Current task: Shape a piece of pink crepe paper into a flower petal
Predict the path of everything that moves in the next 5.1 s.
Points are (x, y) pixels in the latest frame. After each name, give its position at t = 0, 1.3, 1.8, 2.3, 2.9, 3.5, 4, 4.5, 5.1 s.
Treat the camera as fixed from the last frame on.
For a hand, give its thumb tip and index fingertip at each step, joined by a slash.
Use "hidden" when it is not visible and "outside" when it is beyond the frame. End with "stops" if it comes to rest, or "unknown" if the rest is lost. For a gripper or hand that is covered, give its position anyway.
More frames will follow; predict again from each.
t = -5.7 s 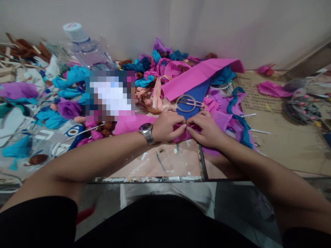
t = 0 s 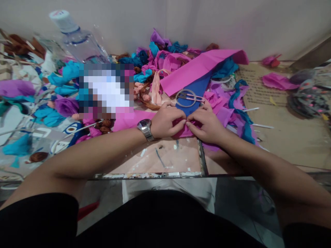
pink crepe paper strip: (184, 132) (184, 132) (184, 132) (184, 132) (185, 128) (185, 127) (185, 126) stops
left hand: (186, 121)/(183, 123) (186, 122)/(183, 123) (186, 122)/(184, 123) (186, 121)/(183, 123) (183, 116)/(181, 118) (180, 107)/(178, 111) (185, 112)/(179, 118) (183, 110)/(179, 113) (182, 105)/(176, 111)
right hand: (186, 123)/(187, 125) (185, 124)/(188, 126) (186, 123)/(187, 125) (187, 122)/(188, 125) (190, 121)/(192, 124) (194, 120)/(196, 122) stops

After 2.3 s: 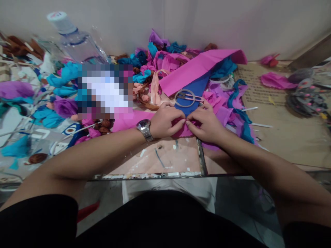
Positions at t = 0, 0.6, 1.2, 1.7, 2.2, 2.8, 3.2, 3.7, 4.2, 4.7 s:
pink crepe paper strip: (184, 132) (184, 128) (184, 127) (184, 126) (183, 124) (184, 123) (184, 128) stops
left hand: (185, 121)/(182, 123) (182, 116)/(180, 118) (179, 108)/(177, 111) (184, 113)/(179, 118) (182, 110)/(178, 113) (180, 105)/(175, 111) (186, 115)/(182, 114) (186, 120)/(183, 121) stops
right hand: (186, 122)/(187, 125) (189, 121)/(191, 124) (193, 120)/(195, 122) (192, 120)/(193, 123) (191, 119)/(193, 123) (192, 119)/(193, 122) (189, 121)/(191, 124) (187, 123)/(189, 126) (188, 120)/(189, 123) (188, 119)/(187, 121)

